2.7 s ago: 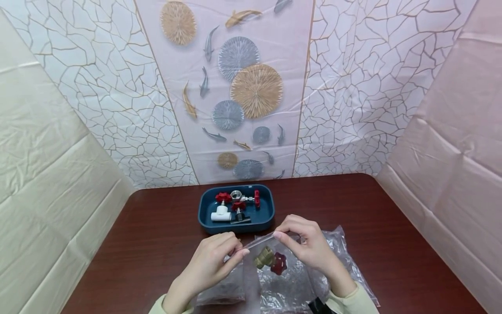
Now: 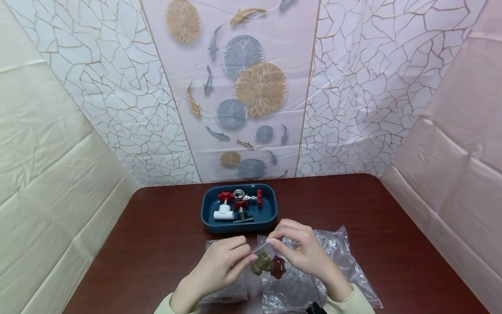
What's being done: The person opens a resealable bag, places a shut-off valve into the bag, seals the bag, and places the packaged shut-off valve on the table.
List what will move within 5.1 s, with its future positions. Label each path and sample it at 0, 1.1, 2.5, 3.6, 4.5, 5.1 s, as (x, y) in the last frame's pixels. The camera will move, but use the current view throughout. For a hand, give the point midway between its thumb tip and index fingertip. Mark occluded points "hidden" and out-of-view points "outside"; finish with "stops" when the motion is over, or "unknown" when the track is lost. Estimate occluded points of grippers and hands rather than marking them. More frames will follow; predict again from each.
small clear zip bag containing a brass valve: (267, 263) (194, 245) (177, 233) stops
medium clear zip bag: (226, 289) (226, 289) (226, 289) (213, 247) (234, 243) (233, 243)
left hand: (257, 260) (197, 229) (208, 249) (226, 270) (242, 245) (239, 247)
right hand: (273, 241) (218, 228) (232, 267) (237, 262) (240, 253) (240, 251)

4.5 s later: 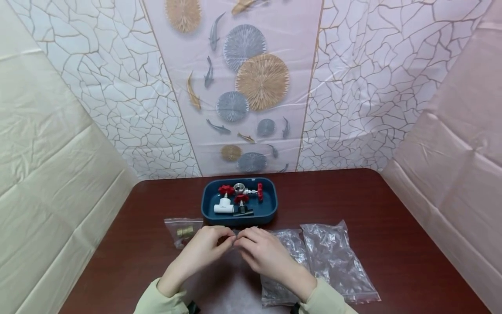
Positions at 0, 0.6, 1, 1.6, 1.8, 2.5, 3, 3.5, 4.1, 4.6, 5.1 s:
left hand: (242, 239) (239, 242) (239, 240) (223, 223) (223, 225) (229, 228) (231, 229) stops
right hand: (240, 247) (240, 245) (239, 246) (238, 266) (236, 264) (252, 209) (247, 211) (244, 210) (241, 209) (245, 204) (247, 197)

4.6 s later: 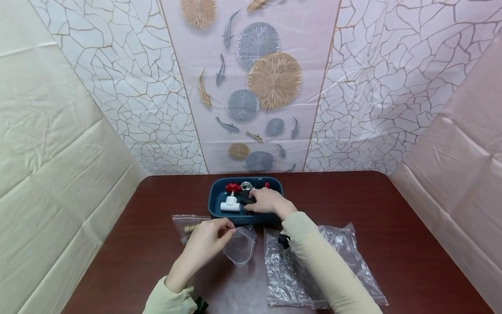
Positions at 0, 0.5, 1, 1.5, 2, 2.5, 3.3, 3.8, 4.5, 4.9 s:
medium clear zip bag: (239, 245) (239, 245) (237, 242) (235, 246) (236, 253) (236, 258) (242, 258) (242, 258) (247, 253) (249, 257)
black shut-off valve with red handwheel: (245, 203) (251, 198) (248, 206) (244, 236) (238, 248) (236, 255) (241, 259) (240, 258) (247, 257) (250, 257)
left hand: (240, 230) (240, 230) (238, 226) (239, 226) (244, 230) (252, 232) (258, 239) (257, 237) (254, 235) (252, 247)
right hand: (252, 203) (254, 196) (251, 206) (246, 235) (243, 246) (243, 254) (250, 261) (252, 253) (265, 245) (266, 242)

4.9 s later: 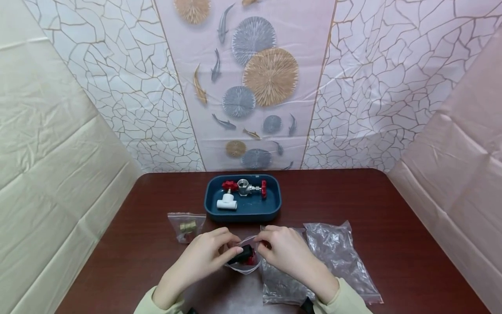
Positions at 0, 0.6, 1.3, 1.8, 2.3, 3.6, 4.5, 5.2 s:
left hand: (247, 245) (241, 254) (233, 248) (230, 246) (229, 244) (235, 248) (244, 252) (240, 253)
right hand: (262, 241) (265, 236) (269, 248) (274, 246) (276, 242) (268, 248) (244, 251) (245, 251)

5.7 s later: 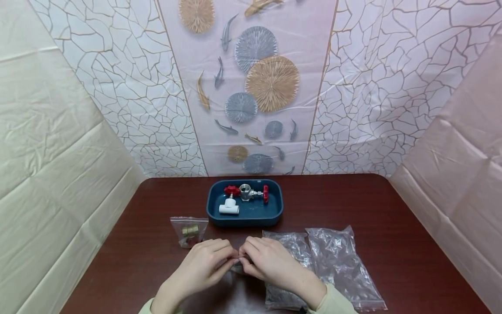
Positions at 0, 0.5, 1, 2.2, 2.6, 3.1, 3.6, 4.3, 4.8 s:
medium clear zip bag: (238, 264) (239, 264) (243, 262) (245, 262) (243, 262) (238, 252) (232, 232) stops
black shut-off valve with red handwheel: hidden (241, 264) (245, 263) (246, 263) (245, 263) (239, 256) (233, 233) stops
left hand: (243, 258) (240, 256) (236, 252) (232, 249) (230, 249) (227, 236) (220, 221) stops
right hand: (248, 256) (249, 255) (258, 253) (273, 249) (272, 249) (267, 237) (257, 221) stops

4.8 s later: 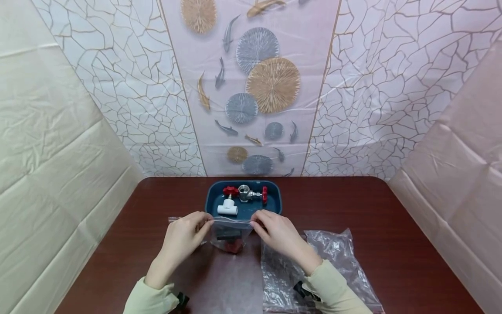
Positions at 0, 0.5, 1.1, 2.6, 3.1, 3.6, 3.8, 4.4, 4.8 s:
larger clear zip bag: (287, 275) (287, 275) (287, 275) (288, 270) (287, 261) (285, 239) (284, 238) (280, 237) (280, 242)
left hand: (218, 221) (224, 221) (268, 251) (277, 303) (274, 287) (273, 245) (271, 242) (278, 249) (279, 258)
right hand: (255, 223) (259, 224) (288, 239) (306, 305) (306, 292) (302, 246) (299, 244) (289, 243) (291, 234)

